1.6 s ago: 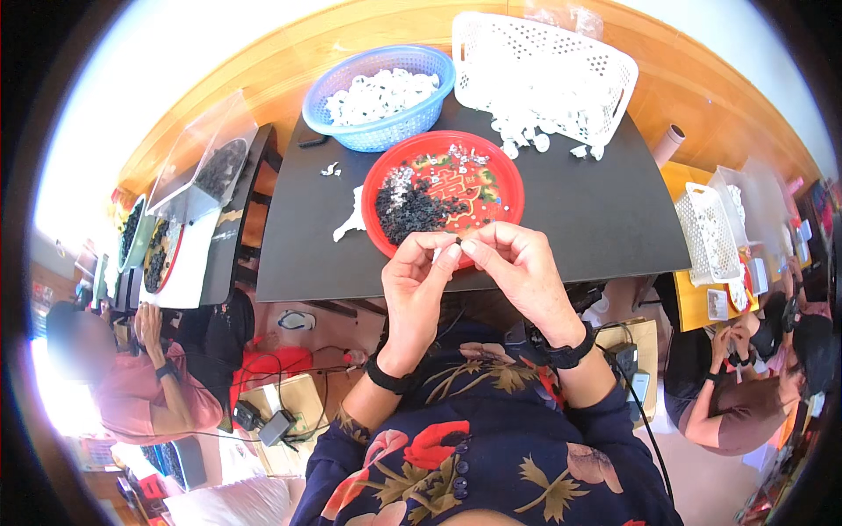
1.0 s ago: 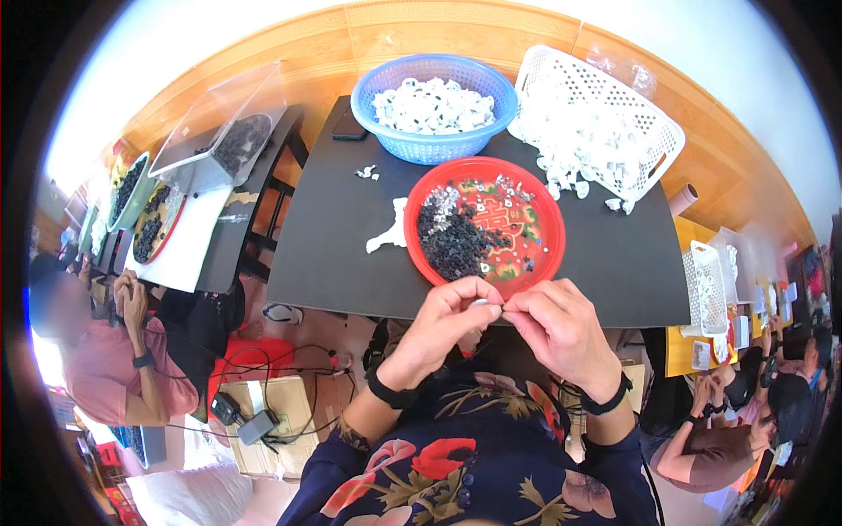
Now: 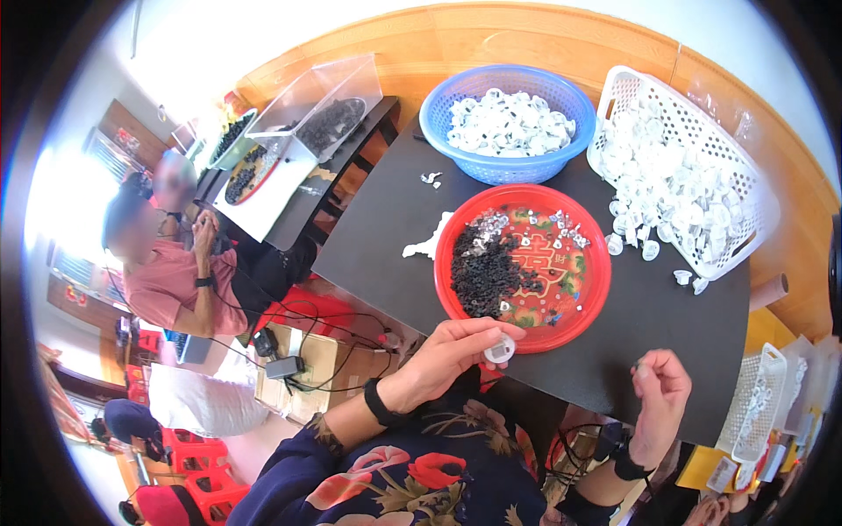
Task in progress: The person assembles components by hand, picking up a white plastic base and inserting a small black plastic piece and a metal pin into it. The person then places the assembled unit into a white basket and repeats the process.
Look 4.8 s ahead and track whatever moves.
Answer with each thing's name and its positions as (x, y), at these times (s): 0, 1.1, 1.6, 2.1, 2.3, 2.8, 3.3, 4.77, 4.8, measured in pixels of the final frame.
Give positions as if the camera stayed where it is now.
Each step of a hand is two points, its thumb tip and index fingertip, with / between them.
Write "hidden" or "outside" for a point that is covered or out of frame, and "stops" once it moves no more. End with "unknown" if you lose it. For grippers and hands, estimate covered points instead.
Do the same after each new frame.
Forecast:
white round plastic base: (500, 350) (508, 333) (484, 346) (472, 336) (478, 334) (452, 342) (481, 351) (479, 320) (478, 319)
small black plastic piece: hidden hidden (485, 348) (474, 335) (477, 333) (478, 340) (480, 347) hidden hidden
left hand: (493, 330)/(516, 335) (485, 330)/(513, 308) (466, 352)/(490, 319) (454, 341)/(476, 312) (463, 339)/(481, 313) (458, 358)/(455, 338) (469, 356)/(485, 328) (479, 337)/(485, 309) (478, 336)/(484, 308)
right hand: (636, 369)/(641, 367) (637, 361)/(635, 361) (493, 360)/(499, 352) (482, 348)/(488, 339) (483, 346)/(490, 340) (456, 347)/(460, 338) (492, 346)/(496, 339) (483, 335)/(495, 330) (482, 333)/(493, 329)

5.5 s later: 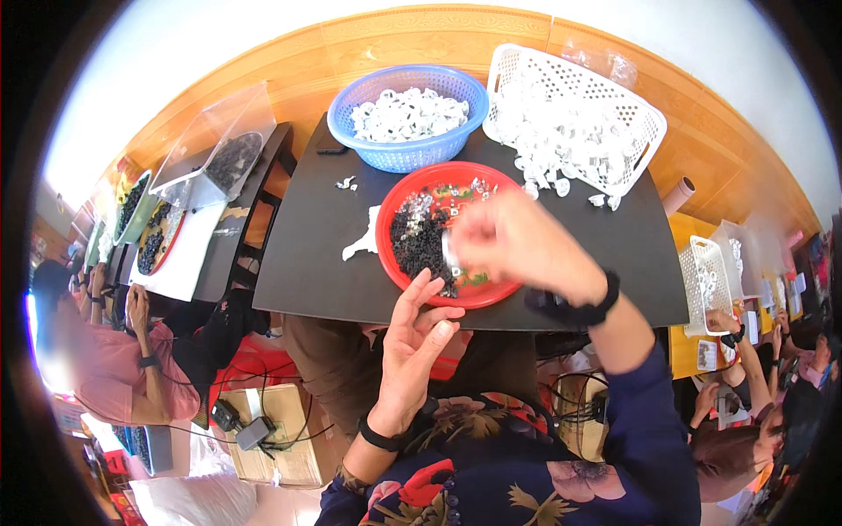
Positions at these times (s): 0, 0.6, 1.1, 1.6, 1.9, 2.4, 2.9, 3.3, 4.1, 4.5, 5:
white round plastic base: (562, 187) (544, 189) (530, 191) (551, 209) (555, 204) (472, 251) (429, 251) (430, 253) (452, 258) (451, 259) (439, 262)
left hand: (453, 324)/(428, 273) (465, 341)/(460, 309) (448, 326)/(446, 303) (433, 306)/(435, 283) (453, 287)/(457, 263) (479, 264)/(472, 225) (419, 248)/(431, 229) (420, 251)/(429, 228) (445, 246)/(459, 238) (450, 241)/(456, 244) (443, 243)/(446, 247)
right hand: (456, 240)/(464, 248) (512, 201)/(508, 198) (534, 171)/(525, 165) (567, 203)/(561, 197) (556, 201)/(554, 198) (483, 240)/(474, 242) (509, 243)/(508, 238) (494, 242)/(496, 241) (478, 227)/(474, 227) (472, 246)/(469, 234) (471, 254)/(462, 238)

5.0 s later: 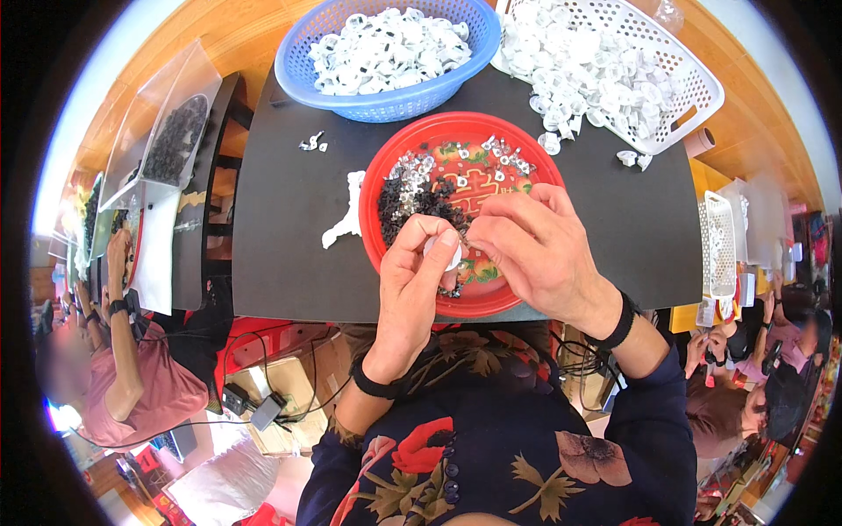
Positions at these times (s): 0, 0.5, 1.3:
left hand: (451, 233)/(455, 236) (432, 233)/(456, 223) (445, 255)/(445, 220)
right hand: (487, 246)/(477, 232) (485, 246)/(483, 236) (468, 263)/(471, 253)

